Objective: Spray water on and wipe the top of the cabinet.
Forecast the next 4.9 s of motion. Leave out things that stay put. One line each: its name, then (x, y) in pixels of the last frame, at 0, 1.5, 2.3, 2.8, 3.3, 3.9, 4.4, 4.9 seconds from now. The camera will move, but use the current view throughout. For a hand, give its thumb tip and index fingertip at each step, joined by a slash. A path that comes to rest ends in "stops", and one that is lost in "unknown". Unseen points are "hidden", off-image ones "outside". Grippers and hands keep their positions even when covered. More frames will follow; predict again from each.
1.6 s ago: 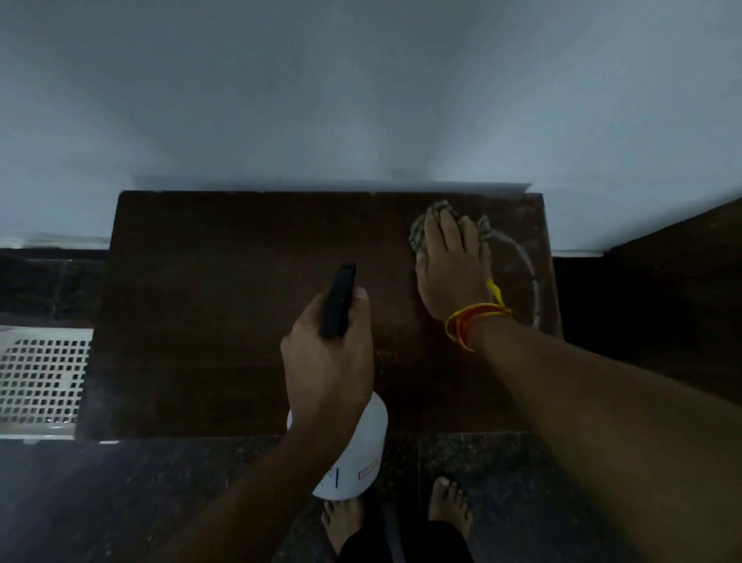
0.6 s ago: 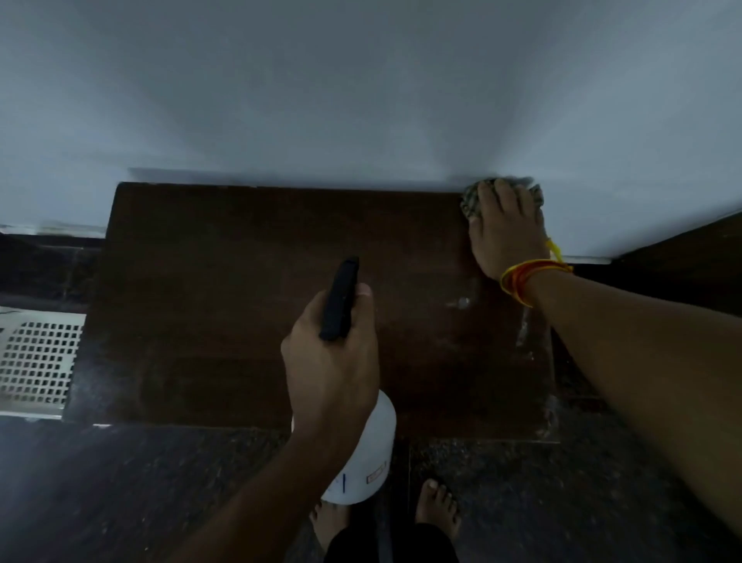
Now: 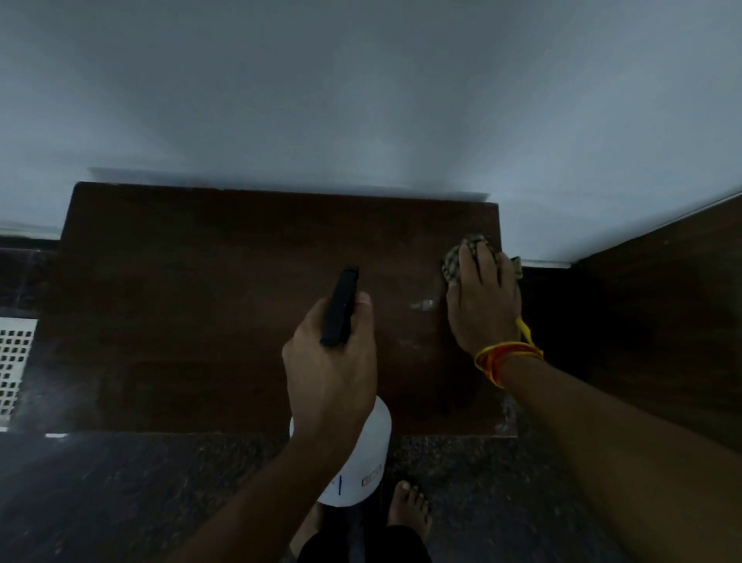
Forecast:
white spray bottle with black nozzle: (363, 453) (378, 488) outside outside outside outside outside (418, 513)
checkered cleaning cloth: (478, 262) (450, 273) (418, 360) (495, 408) (498, 368) (389, 399) (474, 372) (485, 269)
left hand: (367, 289)/(374, 312) (383, 320)/(389, 348) (366, 389)/(373, 417) (397, 420)/(403, 450) (405, 428)/(416, 460) (353, 443)/(363, 477) (398, 412)/(407, 444) (414, 346)/(420, 371)
right hand: (454, 286)/(464, 257) (426, 299)/(434, 260) (388, 392)/(397, 347) (465, 435)/(479, 394) (479, 396)/(492, 358) (356, 439)/(364, 390) (440, 402)/(454, 362) (456, 296)/(469, 261)

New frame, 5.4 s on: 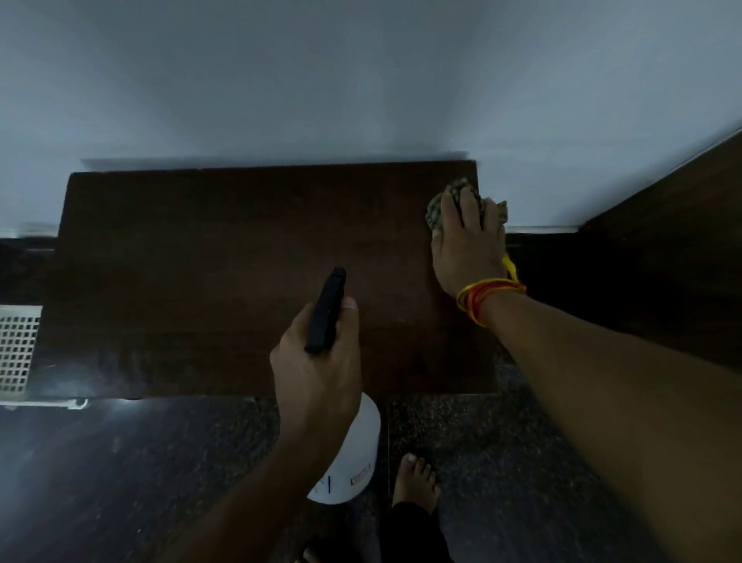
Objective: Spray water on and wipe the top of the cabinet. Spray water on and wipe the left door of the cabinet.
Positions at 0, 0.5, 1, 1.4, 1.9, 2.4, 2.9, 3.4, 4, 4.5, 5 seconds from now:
white spray bottle with black nozzle: (354, 453) outside outside outside outside (262, 558) outside (188, 548) (211, 553) (219, 557) (201, 552)
checkered cleaning cloth: (464, 207) (468, 335) (465, 358) (466, 359) (404, 347) (307, 388) (258, 442) (245, 439) (260, 448) (285, 467) (285, 465)
left hand: (350, 297)/(359, 325) (297, 454)/(301, 492) (284, 557)/outside (298, 549)/outside (286, 528)/(296, 527) (245, 497)/(253, 509) (171, 524)/(188, 521) (136, 502)/(156, 506) (186, 495)/(198, 504) (223, 492)/(219, 518) (233, 497)/(226, 517)
right hand: (437, 232)/(450, 193) (437, 361)/(451, 319) (437, 381)/(450, 337) (436, 378)/(451, 338) (375, 356)/(390, 329) (303, 401)/(308, 373) (262, 458)/(264, 431) (248, 453)/(250, 428) (256, 451)/(261, 432) (286, 459)/(284, 457) (285, 457)/(284, 454)

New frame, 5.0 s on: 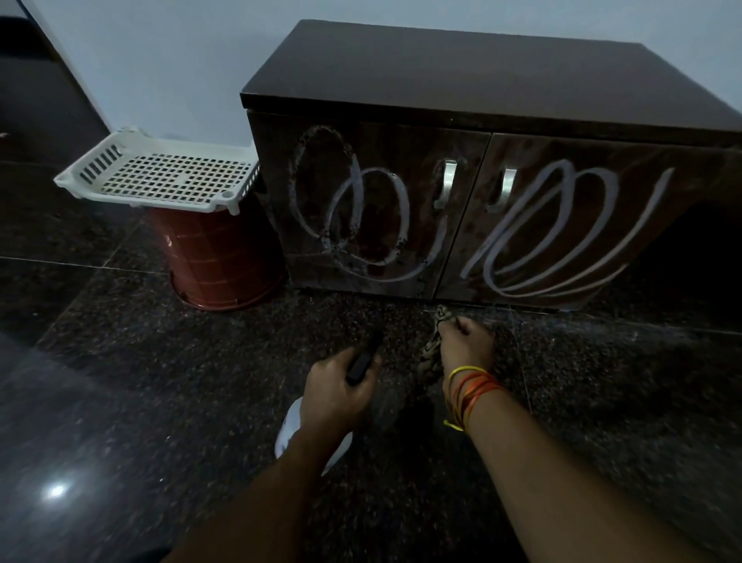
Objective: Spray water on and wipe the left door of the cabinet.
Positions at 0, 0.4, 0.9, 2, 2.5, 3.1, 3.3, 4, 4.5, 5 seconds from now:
white spray bottle with black nozzle: (315, 436) (298, 460) (292, 457) (315, 326) (301, 327) (294, 326) (293, 319) (280, 323) (280, 324) (303, 321)
checkered cleaning cloth: (437, 339) (412, 335) (388, 304) (374, 154) (326, 134) (325, 134) (350, 135) (328, 132) (262, 114) (388, 138)
left hand: (375, 356)/(364, 381) (315, 351)/(314, 377) (287, 340)/(290, 370) (297, 234)/(305, 253) (292, 238)/(299, 253) (278, 232)/(287, 248) (277, 223)/(287, 232) (265, 230)/(274, 242) (270, 236)/(281, 243) (302, 228)/(310, 234)
right hand: (441, 322)/(437, 322) (420, 314)/(413, 319) (398, 280)/(392, 283) (380, 189)/(360, 144) (326, 167)/(299, 125) (329, 167)/(296, 123) (359, 171)/(330, 124) (337, 163)/(304, 124) (269, 152)/(234, 121) (384, 174)/(359, 126)

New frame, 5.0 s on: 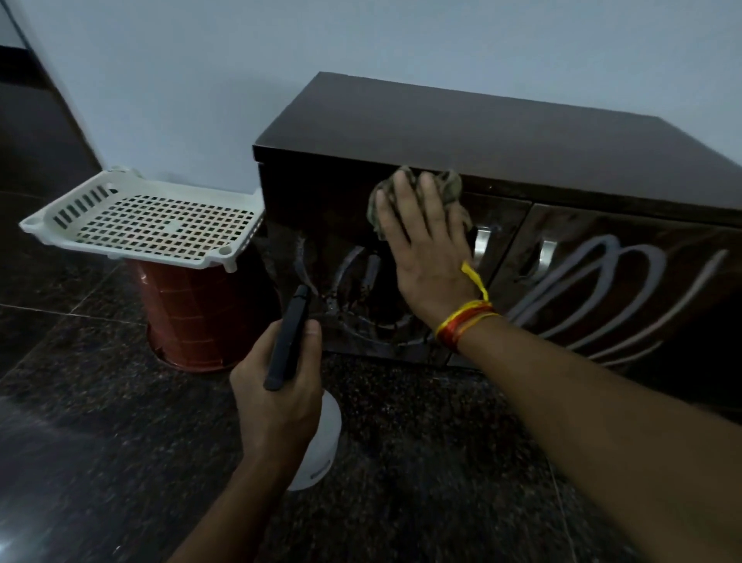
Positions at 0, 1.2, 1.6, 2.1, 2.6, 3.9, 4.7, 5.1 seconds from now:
white spray bottle with black nozzle: (319, 443) (381, 448) (388, 448) (393, 441) (399, 438) (390, 443) (376, 434) (361, 437)
checkered cleaning cloth: (417, 202) (488, 227) (488, 243) (485, 256) (482, 257) (473, 285) (469, 288) (442, 332)
left hand: (321, 313)/(332, 325) (381, 324)/(399, 333) (393, 330)/(401, 340) (399, 326)/(400, 333) (401, 315)/(399, 338) (394, 325)/(398, 335) (374, 321)/(377, 342) (359, 322)/(361, 348)
right hand: (409, 240)/(385, 187) (485, 233)/(504, 223) (477, 246)/(503, 248) (465, 262)/(496, 267) (464, 271)/(491, 258) (465, 293)/(477, 285) (451, 290)/(479, 285) (436, 337)/(462, 333)

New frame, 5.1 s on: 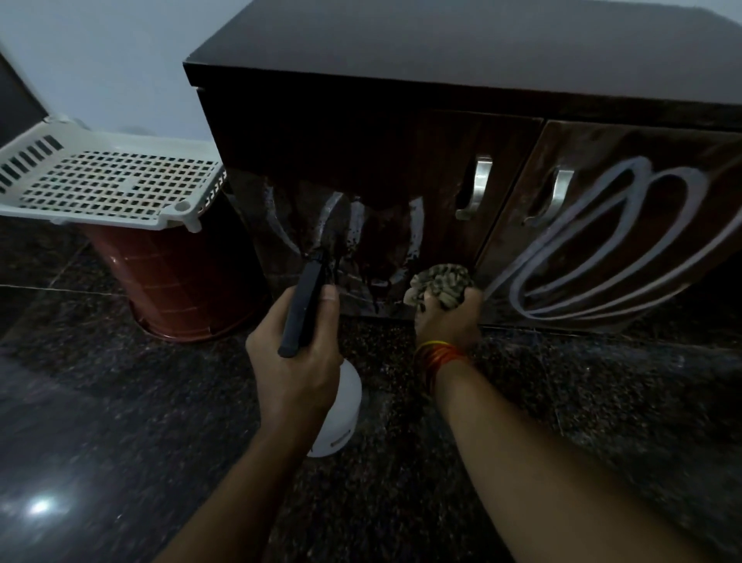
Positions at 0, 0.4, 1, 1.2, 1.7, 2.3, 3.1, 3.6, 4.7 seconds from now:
white spray bottle with black nozzle: (341, 411) (339, 405) (326, 410) (315, 414) (311, 411) (324, 417) (343, 404) (347, 407) (330, 390)
checkered cleaning cloth: (441, 287) (433, 289) (404, 309) (404, 308) (407, 311) (416, 237) (420, 208) (415, 204) (384, 279)
left hand: (333, 280)/(339, 310) (325, 281)/(332, 307) (321, 280)/(326, 310) (306, 289)/(311, 309) (302, 284)/(314, 301) (310, 281)/(322, 303) (340, 274)/(353, 288) (339, 279)/(347, 301) (300, 280)/(311, 301)
right hand: (433, 293)/(463, 287) (440, 285)/(446, 284) (416, 304)/(404, 290) (418, 306)/(411, 298) (420, 303)/(407, 294) (412, 277)/(398, 241) (418, 245)/(406, 213) (411, 240)/(398, 208) (386, 307)/(369, 281)

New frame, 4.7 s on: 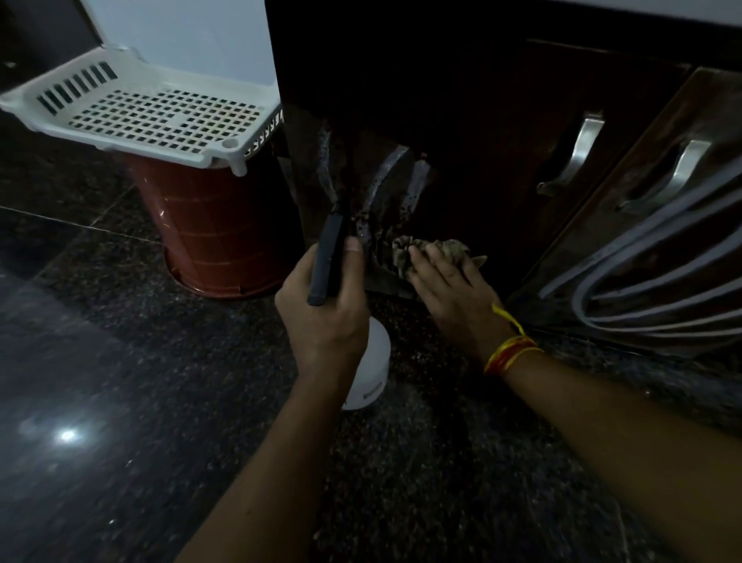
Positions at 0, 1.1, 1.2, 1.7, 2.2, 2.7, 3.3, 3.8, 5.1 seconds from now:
white spray bottle with black nozzle: (370, 367) (365, 374) (373, 372) (361, 375) (356, 375) (333, 377) (276, 345) (254, 354) (251, 346)
checkered cleaning cloth: (432, 258) (423, 252) (432, 212) (404, 241) (417, 144) (386, 266) (379, 205) (363, 266) (330, 98)
left hand: (353, 236)/(360, 264) (341, 241)/(351, 272) (349, 239)/(358, 270) (335, 241)/(351, 271) (329, 237)/(343, 267) (308, 249)/(324, 276) (239, 219)/(254, 248) (235, 228)/(248, 258) (226, 219)/(241, 246)
right hand: (431, 289)/(415, 258) (424, 284)/(409, 257) (431, 246)/(416, 213) (407, 278)/(390, 245) (415, 189)/(396, 149) (382, 305)/(361, 272) (384, 243)/(362, 208) (372, 293)/(364, 277) (338, 146)/(311, 97)

